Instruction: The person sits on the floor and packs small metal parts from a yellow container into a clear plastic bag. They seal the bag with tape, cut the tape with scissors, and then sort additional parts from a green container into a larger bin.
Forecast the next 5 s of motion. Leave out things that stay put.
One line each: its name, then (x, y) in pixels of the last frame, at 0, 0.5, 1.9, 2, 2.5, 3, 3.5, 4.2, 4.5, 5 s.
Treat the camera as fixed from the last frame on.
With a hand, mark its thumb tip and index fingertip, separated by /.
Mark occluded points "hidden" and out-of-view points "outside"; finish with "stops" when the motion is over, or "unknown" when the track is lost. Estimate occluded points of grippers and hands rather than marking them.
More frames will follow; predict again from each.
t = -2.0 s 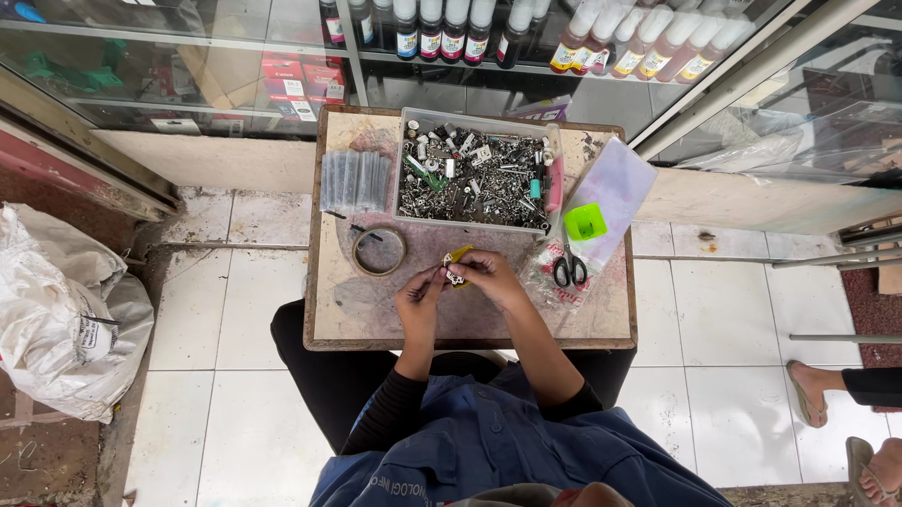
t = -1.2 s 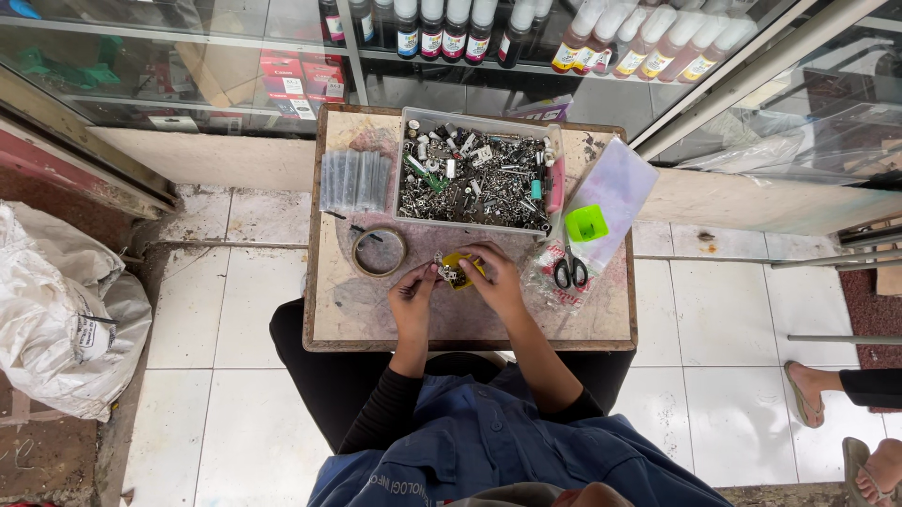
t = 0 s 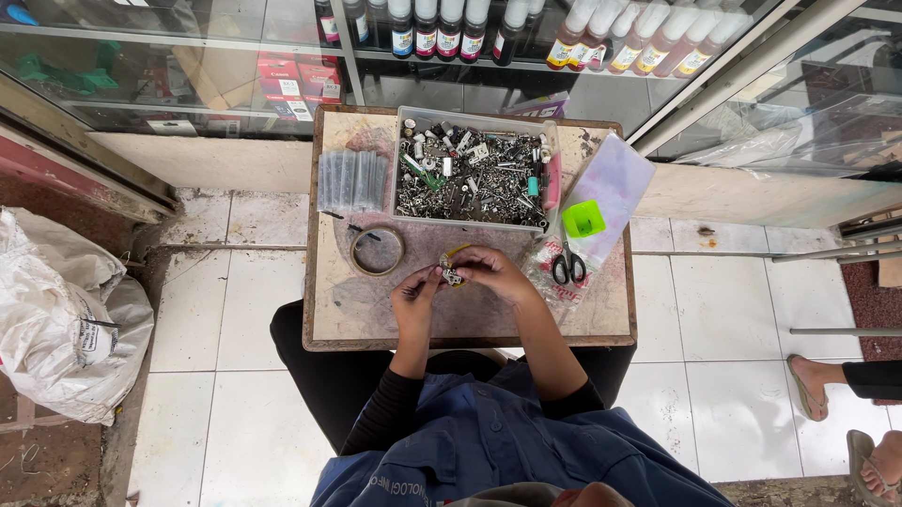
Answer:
left hand: (440, 267)/(437, 265) (441, 268)/(439, 266) (439, 267)/(438, 266) (435, 267)/(433, 265) (436, 267)/(435, 265) (437, 267)/(439, 255) (431, 293)/(437, 284) (421, 287)/(432, 285) (421, 287)/(432, 288) (417, 288)/(427, 293)
right hand: (455, 271)/(450, 257) (461, 278)/(462, 260) (450, 259)/(450, 269) (470, 244)/(466, 255) (461, 274)/(456, 243) (489, 230)/(503, 183) (557, 301)/(553, 287) (555, 296)/(551, 289) (561, 283)/(556, 283) (551, 272)/(556, 272)

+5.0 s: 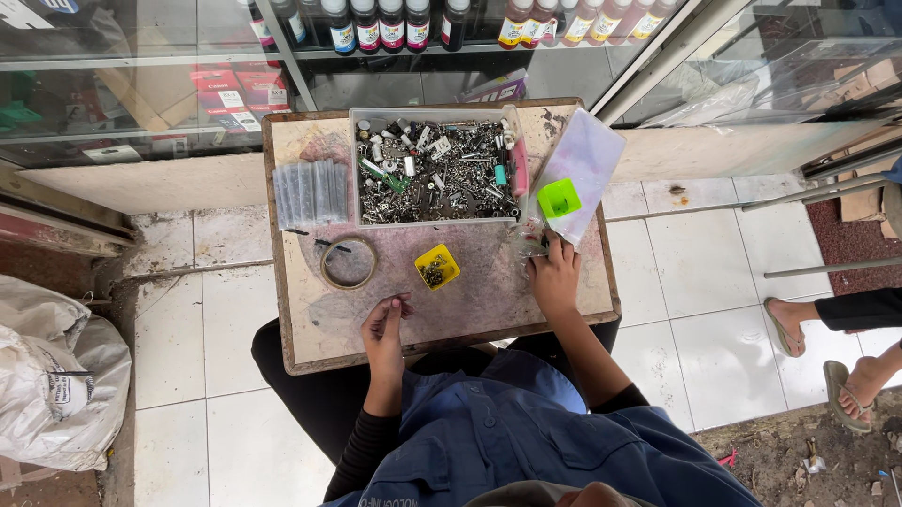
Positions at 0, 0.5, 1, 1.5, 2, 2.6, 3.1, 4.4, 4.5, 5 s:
small yellow container: (437, 268) (437, 268) (437, 268) (437, 268) (437, 268) (436, 271) (462, 315) (453, 342) (457, 332) (455, 316)
clear plastic bag: hidden hidden (526, 241) (506, 288) (481, 314) (360, 282) (368, 294) (397, 298) (396, 300) (392, 305)
bunch of small metal parts: (434, 272) (434, 272) (434, 272) (434, 272) (434, 272) (432, 276) (460, 315) (453, 342) (457, 334) (455, 315)
left hand: (396, 299)/(407, 302) (394, 302)/(407, 303) (390, 304)/(404, 306) (499, 311)/(488, 246) (491, 364)/(497, 363) (400, 302)/(403, 309) (416, 293)/(416, 289) (429, 292)/(448, 314) (425, 295)/(444, 304) (444, 341)/(437, 363)
right hand: (530, 261)/(535, 260) (530, 254)/(535, 254) (527, 262)/(533, 261) (504, 259)/(492, 255) (445, 238)/(435, 234) (435, 292)/(436, 249) (467, 343)/(457, 296) (462, 367)/(441, 318) (461, 357)/(442, 307) (460, 335)/(450, 295)

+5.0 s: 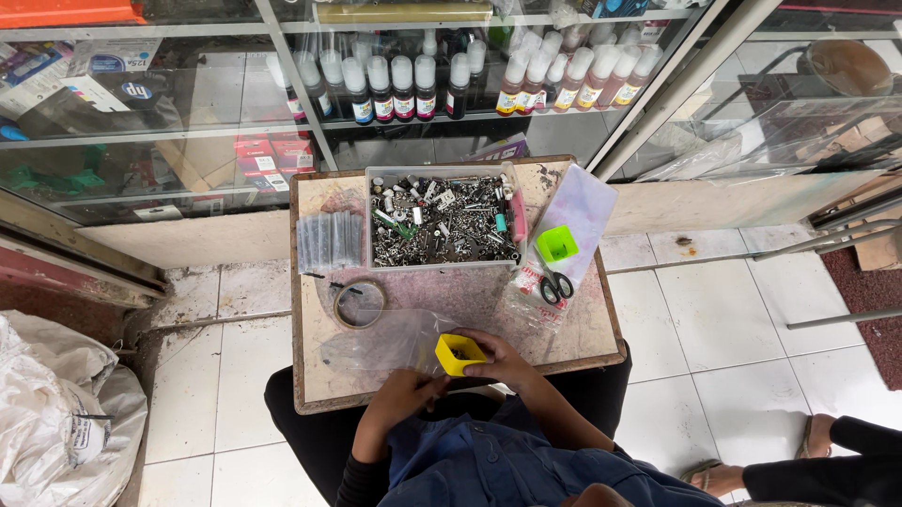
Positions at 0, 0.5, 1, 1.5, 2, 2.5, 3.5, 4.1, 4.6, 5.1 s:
small yellow container: (459, 355) (465, 345) (457, 360) (456, 358) (459, 353) (466, 341) (463, 334) (463, 332) (463, 306) (461, 301)
clear plastic bag: (399, 342) (404, 307) (415, 316) (420, 309) (417, 313) (426, 313) (429, 309) (432, 308) (430, 296) (425, 294)
bunch of small metal parts: (459, 353) (464, 344) (456, 358) (455, 360) (462, 356) (466, 342) (463, 336) (463, 334) (457, 309) (454, 306)
left hand: (448, 378)/(442, 401) (450, 368)/(443, 328) (450, 355)/(440, 322) (433, 338)/(443, 317) (434, 331)/(443, 314) (444, 341)/(454, 316) (445, 343)/(448, 315) (443, 341)/(448, 319) (437, 313)/(440, 293) (432, 316)/(435, 294)
right hand: (464, 373)/(455, 335) (464, 368)/(461, 323) (462, 380)/(452, 337) (454, 383)/(449, 335) (454, 381)/(458, 317) (456, 364)/(464, 313) (454, 355)/(463, 317) (456, 356)/(463, 315) (461, 335)/(461, 287) (459, 334)/(455, 285)

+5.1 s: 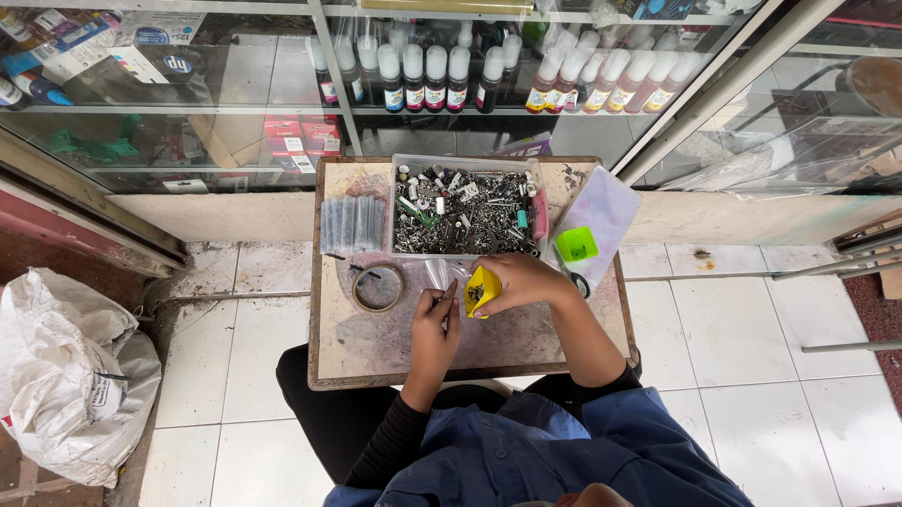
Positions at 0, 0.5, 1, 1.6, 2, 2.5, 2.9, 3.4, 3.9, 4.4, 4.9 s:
small yellow container: (482, 289) (490, 292) (486, 290) (486, 285) (488, 287) (481, 290) (499, 258) (592, 273) (591, 233) (567, 211) (568, 211)
clear plastic bag: (447, 280) (455, 289) (454, 287) (454, 287) (453, 286) (453, 287) (455, 292) (423, 301) (420, 301) (423, 293) (436, 290)
bunch of small metal parts: (476, 293) hidden hidden hidden hidden hidden hidden hidden (432, 315) (431, 311) (440, 303)
left hand: (452, 302)/(456, 281) (457, 301)/(462, 282) (459, 299)/(465, 281) (462, 301)/(468, 283) (460, 301)/(466, 283) (460, 301)/(465, 283) (439, 302)/(443, 283) (402, 312)/(409, 306) (440, 330)/(388, 292) (419, 297)/(429, 291) (456, 312)/(438, 290)
right hand: (478, 321)/(477, 273) (484, 309)/(489, 286) (477, 303)/(489, 280) (472, 302)/(492, 274) (466, 290)/(483, 278) (463, 266)/(476, 273) (498, 288)/(503, 231) (578, 288)/(610, 261) (578, 244)/(611, 224) (540, 235)/(554, 213) (459, 287)/(454, 287)

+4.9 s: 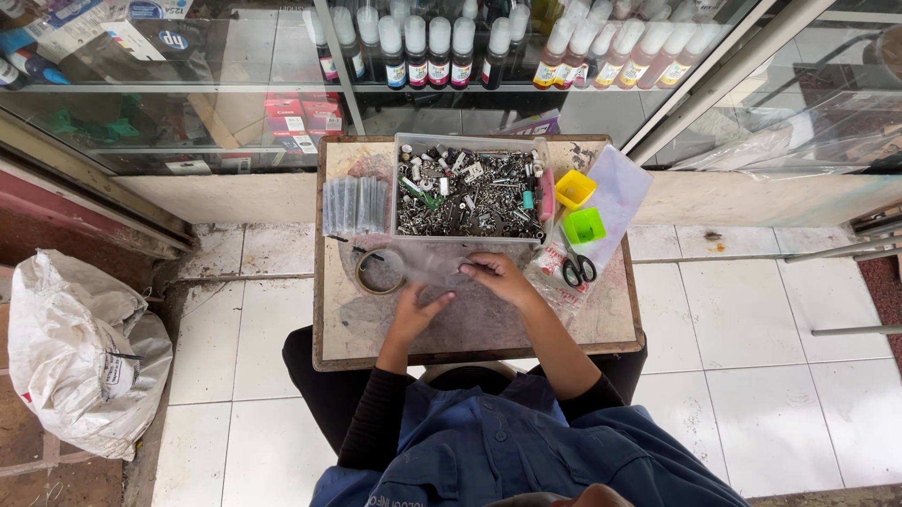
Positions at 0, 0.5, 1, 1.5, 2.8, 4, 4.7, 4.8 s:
clear plastic bag: (440, 270) (468, 219) (478, 237) (468, 243) (467, 263) (467, 259) (476, 285) (492, 276)
bunch of small metal parts: (443, 284) (452, 275) (464, 275) (464, 280) (467, 286) (468, 282) (470, 304) (471, 302)
left hand: (459, 293)/(441, 270) (454, 280)/(447, 269) (460, 280)/(451, 264) (456, 280)/(449, 269) (463, 292)/(460, 282) (455, 284)/(457, 277) (446, 306)/(453, 304) (443, 304)/(451, 303)
right hand: (463, 268)/(458, 268) (498, 244)/(488, 242) (470, 271)/(465, 260) (460, 290)/(461, 269) (477, 283)/(473, 272) (481, 284)/(476, 271) (493, 299)/(485, 296) (503, 300)/(495, 302)

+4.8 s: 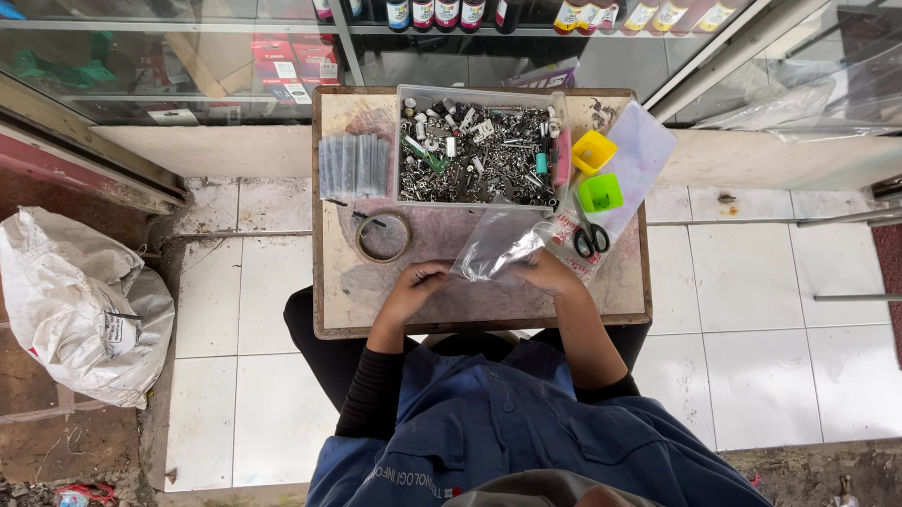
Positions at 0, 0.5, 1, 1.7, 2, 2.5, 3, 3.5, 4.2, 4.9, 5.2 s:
clear plastic bag: (499, 245) (477, 261) (488, 269) (478, 292) (473, 319) (473, 272) (478, 285) (480, 241) (479, 243) (471, 276) (477, 249)
bunch of small metal parts: (476, 272) (478, 267) (478, 270) (479, 274) (476, 289) (474, 245) (482, 280) (480, 224) (477, 243) (472, 291) (475, 288)
left hand: (447, 274)/(455, 273) (442, 272)/(446, 284) (453, 283)/(458, 276) (474, 286)/(471, 277) (468, 298)/(468, 290) (456, 255)/(463, 243) (456, 283)/(470, 272) (464, 234)/(468, 219) (453, 238)/(460, 235) (433, 235)/(480, 252) (472, 218)/(480, 209)
right hand: (509, 270)/(502, 272) (513, 268)/(497, 265) (522, 279)/(510, 274) (486, 283)/(482, 252) (489, 293)/(481, 280) (490, 250)/(490, 243) (491, 283)/(493, 274) (496, 230)/(489, 221) (496, 244)/(493, 239) (496, 287)/(489, 281) (493, 286)/(487, 280)

